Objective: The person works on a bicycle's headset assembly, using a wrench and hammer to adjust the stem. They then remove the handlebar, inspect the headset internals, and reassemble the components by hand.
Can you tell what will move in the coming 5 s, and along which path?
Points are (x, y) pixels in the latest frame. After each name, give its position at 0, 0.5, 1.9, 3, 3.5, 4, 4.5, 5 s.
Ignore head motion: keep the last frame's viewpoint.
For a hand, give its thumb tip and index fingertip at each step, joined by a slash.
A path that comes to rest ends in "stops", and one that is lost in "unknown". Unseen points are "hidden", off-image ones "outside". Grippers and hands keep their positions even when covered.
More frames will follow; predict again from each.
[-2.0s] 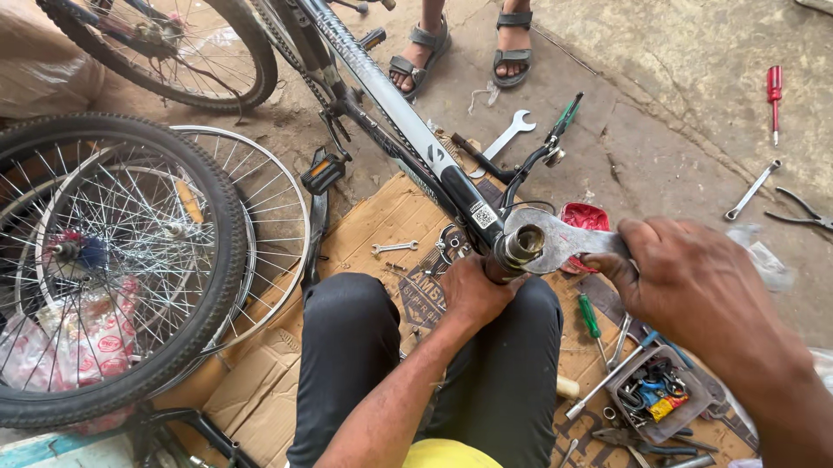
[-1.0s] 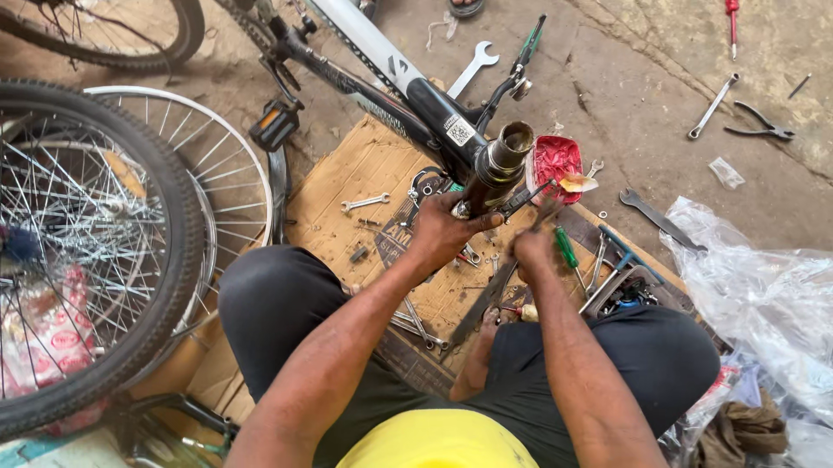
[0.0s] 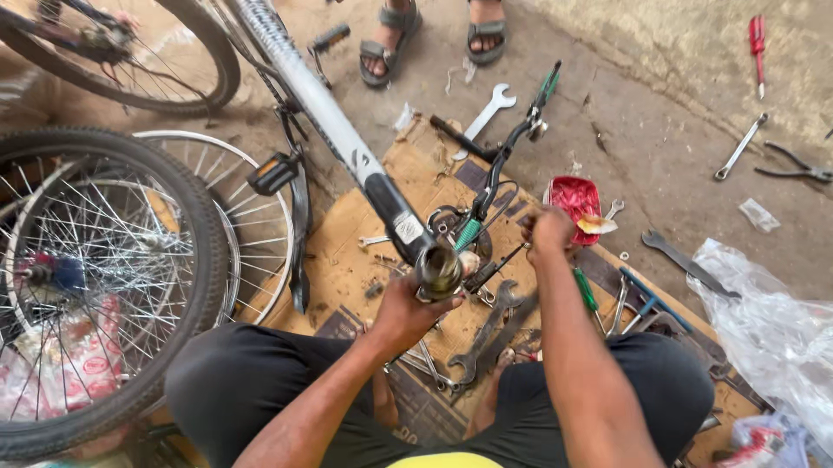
black and grey bicycle frame: (341, 137) (369, 130) (310, 138) stops
handlebar with green grips and bell: (501, 159) (528, 146) (382, 169) (375, 236) (358, 232) (270, 252) (188, 399) outside
left hand: (458, 303)/(455, 282) (432, 323)/(448, 295) (412, 235)/(403, 228) (374, 272)/(367, 268) (368, 281)/(366, 278) (239, 288)/(240, 299) (293, 374)/(285, 352) outside/(310, 417)
right hand: (535, 205)/(534, 200) (521, 160)/(524, 168) (467, 175)/(464, 189) (441, 198)/(445, 186) (450, 199)/(456, 183) (497, 272)/(509, 265) (299, 314)/(298, 328) (273, 398)/(285, 370)

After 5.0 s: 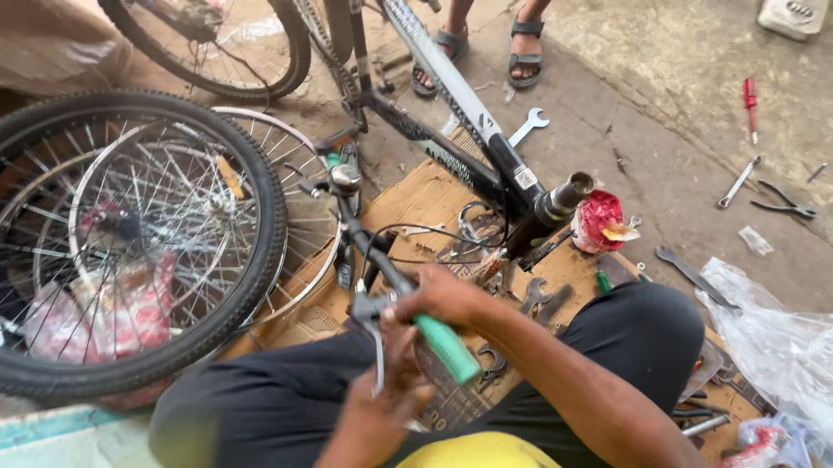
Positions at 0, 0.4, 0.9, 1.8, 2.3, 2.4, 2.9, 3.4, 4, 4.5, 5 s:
handlebar with green grips and bell: (374, 254) (408, 249) (501, 277) outside outside outside outside (762, 172) (606, 249) (562, 271) (571, 274)
long stem bolt: hidden hidden (511, 197) outside outside outside outside hidden hidden hidden hidden
left hand: (426, 388)/(413, 346) (331, 243)/(350, 244) (468, 269)/(499, 217) outside (526, 202)/(529, 146) (505, 176)/(516, 136) (586, 150)/(588, 109) (524, 117)/(550, 103) (479, 106)/(518, 108) (486, 89)/(538, 90) (512, 96)/(549, 111)
right hand: (391, 318)/(392, 302) (474, 357)/(459, 314) (772, 429)/(662, 311) (804, 252)/outside outside outside outside (703, 226)/(739, 214) (576, 268)/(594, 257) (561, 279)/(577, 257) (643, 341)/(621, 297)

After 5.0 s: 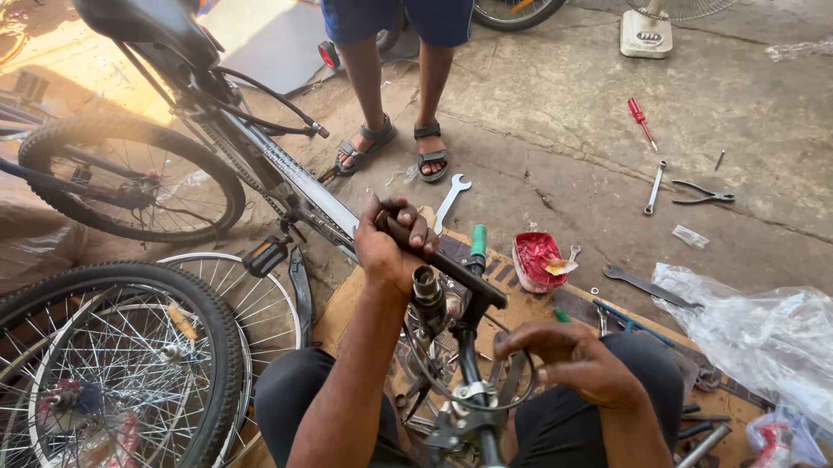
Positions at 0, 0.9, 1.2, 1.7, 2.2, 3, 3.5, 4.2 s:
handlebar with green grips and bell: (466, 331) (455, 298) (450, 299) (452, 312) stops
left hand: (369, 199)/(398, 204) (387, 197)/(410, 202) (406, 199)/(418, 200) (414, 207)/(430, 210) (422, 218)/(428, 206) stops
right hand: (539, 375)/(508, 341) (514, 303)/(499, 319) (516, 324)/(514, 319) (517, 329)/(509, 321) (511, 329)/(508, 326) (513, 323)/(503, 318) (516, 327)/(506, 325) (515, 335)/(515, 321)

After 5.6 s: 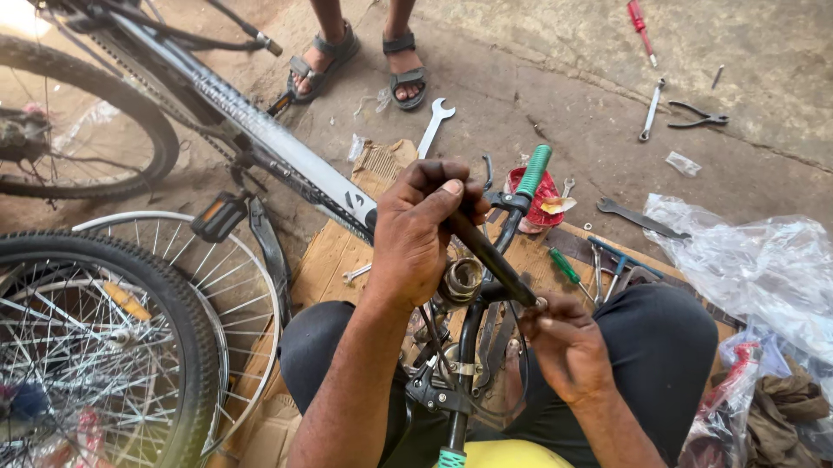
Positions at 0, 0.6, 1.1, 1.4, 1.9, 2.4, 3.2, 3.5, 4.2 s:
handlebar with green grips and bell: (482, 294) (479, 295) (482, 290) (483, 292) (484, 293) (481, 288) (489, 282) (492, 263) (492, 267)
long stem bolt: (539, 304) (540, 305) (540, 310) (537, 307) (543, 318) (552, 310) (577, 217) (574, 225) (588, 204)
right hand: (550, 311)/(549, 301) (548, 319)/(542, 302) (555, 318)/(551, 311) (550, 320)/(545, 298) (549, 320)/(541, 304) (569, 320)/(560, 312) (593, 232)/(594, 227) (584, 231)/(586, 226) (593, 221)/(598, 219)

